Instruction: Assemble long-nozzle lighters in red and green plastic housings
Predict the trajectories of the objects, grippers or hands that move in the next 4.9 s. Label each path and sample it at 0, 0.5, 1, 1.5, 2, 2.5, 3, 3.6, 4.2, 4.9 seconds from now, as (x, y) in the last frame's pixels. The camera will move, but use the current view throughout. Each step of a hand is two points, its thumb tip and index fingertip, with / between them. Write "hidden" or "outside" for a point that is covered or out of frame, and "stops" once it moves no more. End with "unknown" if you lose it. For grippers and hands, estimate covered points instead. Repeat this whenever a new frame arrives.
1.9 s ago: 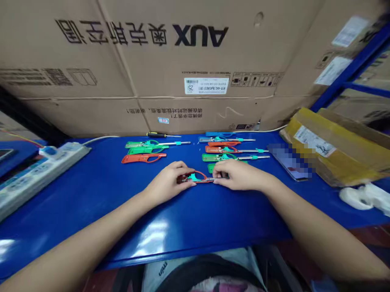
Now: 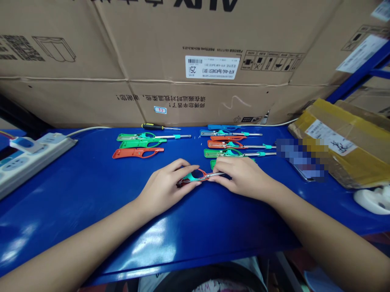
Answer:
red lighter housing base half: (193, 178) (191, 180) (193, 179) (194, 180) (191, 182) (190, 181) (192, 181) (193, 182) (194, 184) (205, 193)
lighter fuel tank and nozzle assembly: (202, 178) (201, 178) (203, 177) (203, 178) (202, 181) (201, 179) (202, 175) (205, 181) (203, 184) (214, 194)
teal plastic trigger: (191, 177) (190, 176) (191, 176) (191, 176) (193, 178) (193, 177) (195, 174) (199, 177) (203, 179) (201, 170)
left hand: (198, 182)/(200, 169) (198, 183)/(200, 167) (197, 181)/(200, 167) (197, 181)/(199, 167) (192, 188)/(197, 167) (186, 185)/(193, 176) (190, 187)/(194, 173) (192, 188)/(196, 175) (196, 189)/(199, 177) (204, 197)/(209, 185)
right hand: (210, 178)/(218, 177) (210, 179)/(216, 177) (209, 177)/(217, 177) (211, 179)/(217, 178) (215, 181)/(218, 181) (216, 179)/(219, 179) (216, 172)/(219, 172) (225, 183)/(225, 182) (208, 181)/(210, 182) (205, 171)/(207, 173)

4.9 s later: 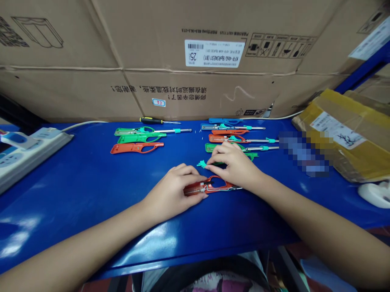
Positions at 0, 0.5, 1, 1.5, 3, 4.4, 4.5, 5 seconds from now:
red lighter housing base half: (207, 188) (201, 187) (203, 188) (205, 185) (203, 183) (206, 196) stops
lighter fuel tank and nozzle assembly: (216, 189) (210, 187) (211, 185) (209, 178) (213, 172) (222, 169) stops
left hand: (206, 193)/(211, 180) (201, 194)/(202, 180) (200, 194)/(203, 184) (202, 185)/(204, 182) (199, 190)/(197, 179) (192, 204)/(196, 195) (192, 201)/(197, 190) (173, 149)/(172, 152)
right hand: (206, 166)/(209, 168) (215, 184)/(215, 183) (217, 175)/(217, 178) (213, 171)/(214, 172) (240, 170)/(239, 171) (264, 167)/(258, 167) (263, 168)/(258, 165) (246, 143)/(241, 145)

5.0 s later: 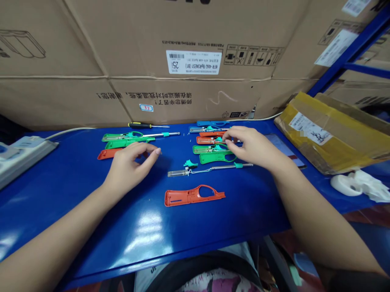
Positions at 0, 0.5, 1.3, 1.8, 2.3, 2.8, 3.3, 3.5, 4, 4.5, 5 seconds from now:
red lighter housing base half: (194, 195) (194, 195) (194, 195) (194, 195) (194, 195) (194, 195) (194, 195) (194, 195) (194, 196) (187, 188) (187, 188)
red lighter housing cover half: (113, 153) (113, 153) (113, 153) (113, 153) (113, 153) (113, 153) (113, 153) (113, 153) (113, 153) (113, 153) (125, 153)
lighter fuel tank and nozzle assembly: (210, 169) (210, 169) (200, 173) (197, 172) (198, 172) (198, 169) (197, 172) (199, 170) (207, 170) (207, 166) (200, 168)
left hand: (159, 152)/(158, 155) (168, 168)/(168, 166) (175, 173)/(176, 172) (179, 177)/(182, 173) (178, 177)/(182, 173) (177, 176)/(180, 173) (178, 176)/(181, 173) (178, 175)/(181, 172) (191, 210)/(193, 187) (183, 197)/(181, 184) (133, 157)/(130, 158)
right hand: (228, 143)/(224, 145) (216, 150)/(213, 151) (195, 160)/(193, 161) (195, 168)/(194, 169) (197, 159)/(197, 158) (205, 148)/(200, 143) (192, 164)/(189, 164) (201, 165)/(200, 161) (225, 171)/(224, 172) (222, 167)/(220, 165) (211, 167)/(213, 171)

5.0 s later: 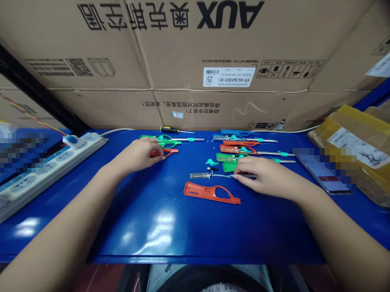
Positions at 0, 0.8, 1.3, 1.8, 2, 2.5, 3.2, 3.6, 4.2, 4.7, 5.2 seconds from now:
red lighter housing cover half: (158, 152) (189, 163) (181, 162) stops
teal plastic trigger: (211, 162) (211, 162) (212, 163) (217, 162) (222, 168) (216, 179) (217, 185) (215, 185) (237, 167) (247, 172) (255, 173)
left hand: (164, 157)/(161, 157) (198, 177)/(198, 170) (198, 198)/(197, 189) (206, 186)/(203, 180) (210, 183)/(209, 175) (215, 183)/(218, 176) (216, 188)/(218, 183) (216, 187)/(216, 180) (199, 176)/(201, 172) (202, 177)/(203, 175) (204, 187)/(208, 185)
right hand: (236, 176)/(238, 180) (226, 170)/(226, 170) (217, 165)/(218, 166) (225, 164)/(225, 167) (232, 172)/(232, 175) (223, 184)/(221, 182) (220, 191)/(214, 186) (217, 193)/(213, 187) (239, 172)/(234, 168) (243, 181)/(243, 177) (247, 178)/(246, 179)

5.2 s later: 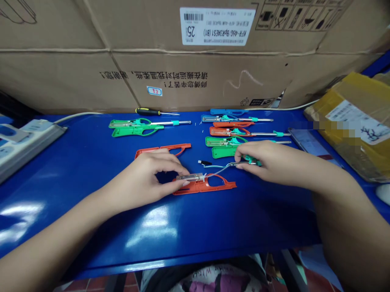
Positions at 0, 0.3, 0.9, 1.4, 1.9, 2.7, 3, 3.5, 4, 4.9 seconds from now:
red lighter housing base half: (202, 187) (202, 187) (203, 186) (201, 185) (201, 187) (205, 185) (206, 185) (204, 187) (200, 188) (208, 180)
lighter fuel tank and nozzle assembly: (217, 173) (218, 178) (216, 183) (211, 186) (205, 188) (207, 187) (208, 186) (208, 188) (208, 189) (212, 181)
teal plastic trigger: (249, 160) (249, 163) (249, 169) (234, 177) (224, 183) (223, 176) (221, 174) (220, 187) (222, 189) (231, 175)
left hand: (189, 181)/(194, 178) (188, 188)/(194, 185) (183, 192)/(189, 188) (179, 192)/(185, 174) (183, 198)/(189, 185) (190, 196)/(194, 183) (193, 195)/(195, 183) (195, 199)/(201, 185) (196, 199)/(203, 183) (198, 197)/(201, 181)
right hand: (239, 165)/(239, 166) (243, 172)/(239, 173) (243, 178)/(243, 180) (217, 183)/(214, 181) (207, 184)/(207, 185) (205, 186)/(216, 183) (204, 188)/(212, 182) (199, 192)/(198, 191) (200, 191)/(199, 191) (219, 179)/(216, 180)

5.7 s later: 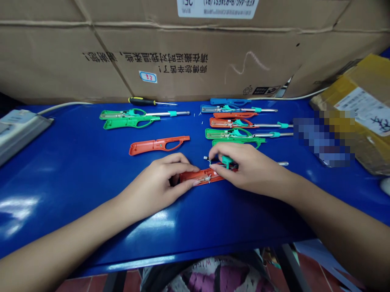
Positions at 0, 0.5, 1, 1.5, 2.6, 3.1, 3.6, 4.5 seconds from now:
teal plastic trigger: (227, 161) (227, 156) (214, 168) (223, 151) (222, 165) (227, 151) (222, 163) (221, 172)
left hand: (198, 180)/(203, 173) (196, 186)/(201, 171) (196, 186)/(204, 177) (194, 185)/(203, 177) (206, 174)/(212, 168) stops
right hand: (215, 166)/(213, 163) (228, 162)/(218, 155) (216, 172)/(207, 166) (214, 159)/(211, 156) (216, 172)/(214, 174) (227, 157)/(212, 142) (223, 167)/(214, 165) (220, 181)/(217, 176)

